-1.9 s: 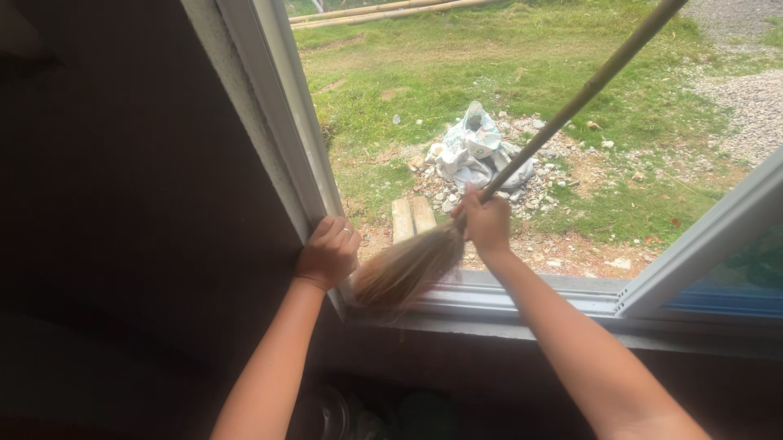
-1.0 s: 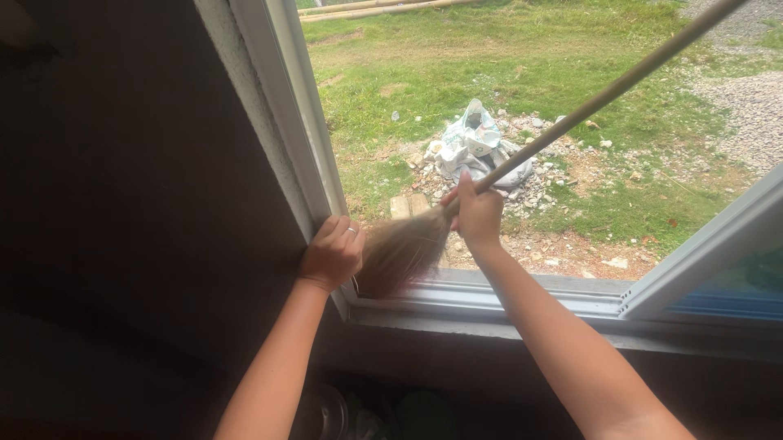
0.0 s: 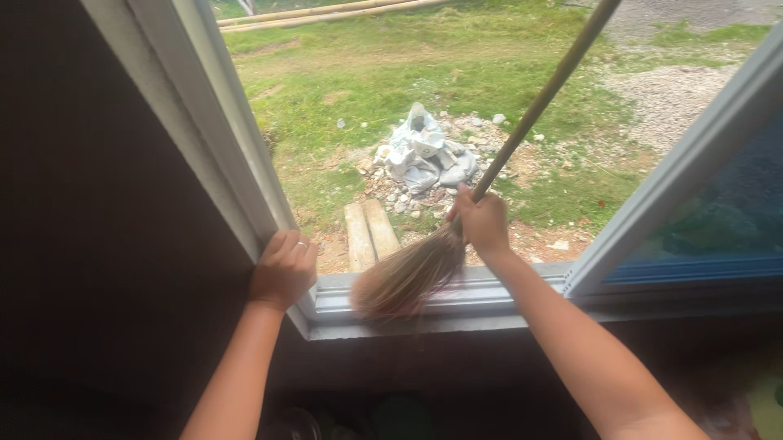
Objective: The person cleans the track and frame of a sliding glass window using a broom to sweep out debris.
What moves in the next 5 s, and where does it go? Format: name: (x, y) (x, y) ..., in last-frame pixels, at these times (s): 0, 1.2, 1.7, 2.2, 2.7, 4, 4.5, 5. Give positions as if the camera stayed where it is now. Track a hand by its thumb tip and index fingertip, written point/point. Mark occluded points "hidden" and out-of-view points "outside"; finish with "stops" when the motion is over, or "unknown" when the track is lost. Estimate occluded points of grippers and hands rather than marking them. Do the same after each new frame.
grass broom with wooden handle: (489, 177) (553, 142) (559, 139) (545, 141) (554, 144) (750, 285) (755, 262) (752, 279)
sliding glass window pane with black latch: (710, 202) (710, 202) (710, 202) (710, 202) (710, 202) (710, 202) (710, 202) outside
left hand: (307, 252)/(309, 257) (310, 249)/(309, 258) (312, 248)/(312, 258) (312, 250)/(312, 258) (312, 249)/(311, 259) (357, 239)/(359, 246) (575, 234)/(560, 201) (563, 215)/(548, 201)
right hand: (458, 186)/(451, 219) (533, 136)/(528, 172) (543, 134)/(533, 167) (531, 141)/(526, 171) (539, 141)/(530, 176) (707, 264)/(679, 296) (689, 262)/(667, 278) (664, 297)/(640, 321)

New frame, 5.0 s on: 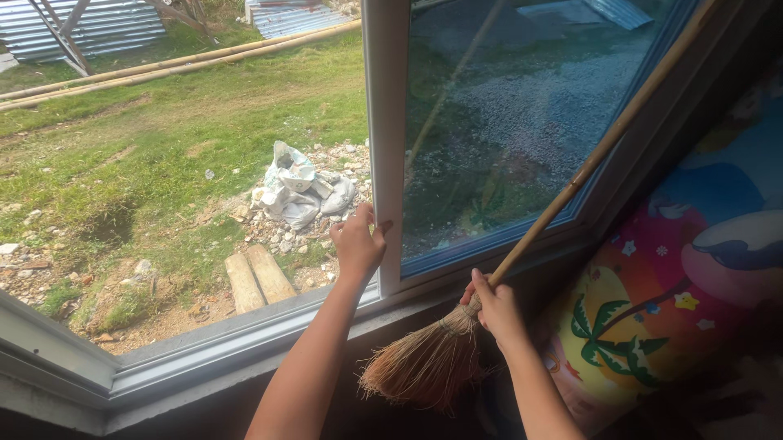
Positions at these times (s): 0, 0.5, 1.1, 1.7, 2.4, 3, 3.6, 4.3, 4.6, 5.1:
grass broom with wooden handle: (526, 241) (522, 247) (503, 252) (512, 251) (562, 245) (584, 220) (584, 219) (623, 236) (625, 220) (608, 204)
sliding glass window pane with black latch: (514, 122) (478, 138) (367, 159) (251, 174) (255, 161) (238, 137) (235, 140) (288, 139) stops
sliding tinted glass window pane: hidden (530, 126) (530, 126) (530, 126) (530, 126) (530, 126) (530, 126) (530, 126) (530, 126) (487, 106)
left hand: (388, 226)/(374, 217) (348, 239)/(337, 227) (241, 275)/(230, 258) (281, 300)/(284, 294) (448, 236)/(448, 220) (427, 245)/(421, 237) (408, 255)/(406, 249) (462, 276)/(476, 257) (456, 280)/(471, 260) (460, 275)/(477, 258)
right hand: (478, 273)/(469, 297) (471, 276)/(463, 302) (457, 278)/(450, 299) (465, 276)/(456, 297) (505, 274)/(498, 293) (518, 261)/(509, 278) (519, 263)/(511, 281) (538, 276)/(527, 294) (550, 261)/(541, 280) (549, 250)/(542, 268)

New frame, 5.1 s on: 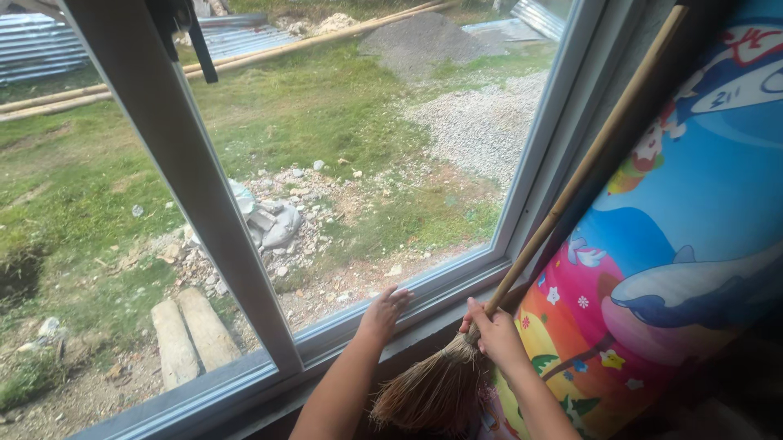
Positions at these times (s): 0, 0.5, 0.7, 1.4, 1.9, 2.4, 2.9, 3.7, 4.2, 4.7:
grass broom with wooden handle: (531, 249) (538, 254) (544, 255) (544, 259) (526, 253) (501, 232) (463, 229) (473, 232) (435, 190) (356, 201)
sliding tinted glass window pane: (367, 165) (342, 172) (299, 180) (209, 211) (187, 214) (72, 218) outside outside stops
left hand: (394, 321)/(412, 300) (378, 332)/(398, 308) (375, 349)/(381, 314) (435, 272)/(445, 247) (408, 274)/(413, 261) (366, 291)/(369, 278) (305, 310)/(313, 289) (284, 327)/(282, 324) (261, 342)/(268, 325) (271, 296)/(278, 278)
right hand: (474, 301)/(468, 321) (477, 305)/(470, 324) (480, 307)/(472, 326) (479, 308)/(472, 328) (475, 292)/(469, 309) (458, 266)/(453, 284) (424, 265)/(422, 284) (450, 235)/(445, 245) (423, 181)/(417, 188) (338, 209)/(333, 222)

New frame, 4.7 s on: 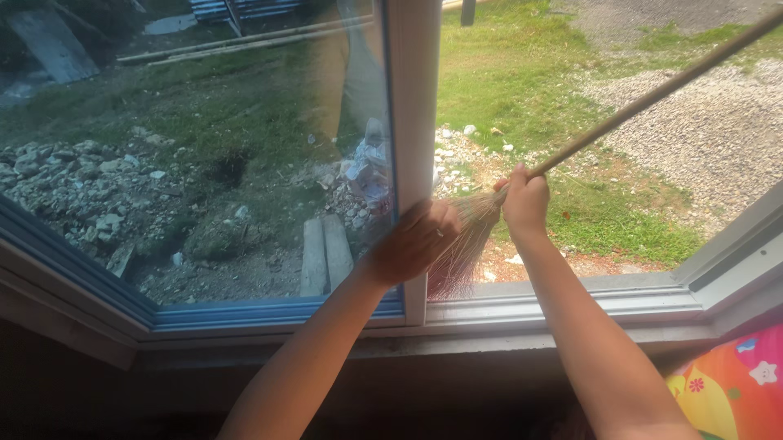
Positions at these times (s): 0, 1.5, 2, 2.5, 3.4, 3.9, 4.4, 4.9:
grass broom with wooden handle: (544, 166) (538, 169) (570, 151) (579, 140) (580, 126) (553, 142) (505, 159) (527, 164)
left hand: (444, 233)/(455, 219) (441, 242)/(440, 229) (430, 235)/(431, 229) (425, 232)/(424, 230) (417, 218)/(417, 216) (428, 225)/(425, 219) stops
right hand: (521, 170)/(510, 183) (510, 178)/(508, 194) (541, 160)/(534, 183) (551, 149)/(548, 171) (548, 135)/(540, 154) (527, 143)/(518, 158) (484, 160)/(477, 182) (498, 175)/(499, 195)

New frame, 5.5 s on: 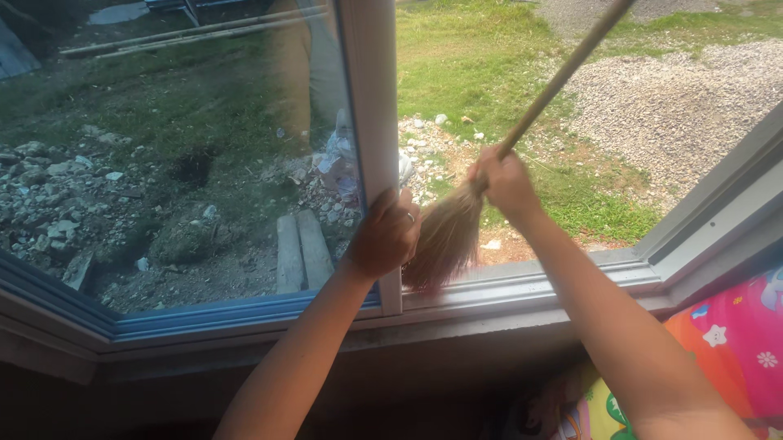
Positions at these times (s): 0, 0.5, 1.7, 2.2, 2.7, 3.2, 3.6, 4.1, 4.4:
grass broom with wooden handle: (509, 143) (509, 153) (570, 131) (572, 123) (639, 100) (653, 127) (596, 150) (550, 162) (588, 111)
right hand: (490, 147)/(487, 166) (484, 164)/(484, 182) (546, 141)/(541, 159) (551, 130)/(547, 151) (617, 108)/(613, 124) (620, 135)/(615, 152) (576, 155)/(575, 171) (526, 170)/(526, 183) (561, 122)/(558, 140)

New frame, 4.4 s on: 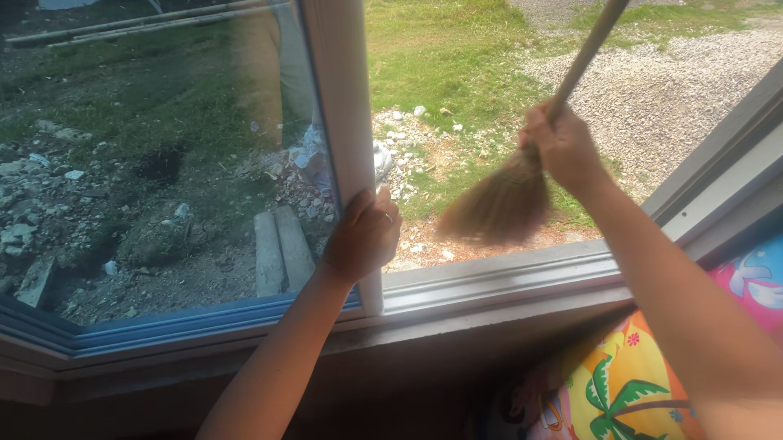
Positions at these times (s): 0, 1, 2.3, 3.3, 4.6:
grass broom with wooden handle: (559, 100) (540, 116) (648, 118) (696, 120) (613, 128)
right hand: (532, 111)/(530, 130) (508, 131)/(506, 149) (626, 131)/(628, 149) (666, 115)/(656, 148) (572, 130)/(583, 156)

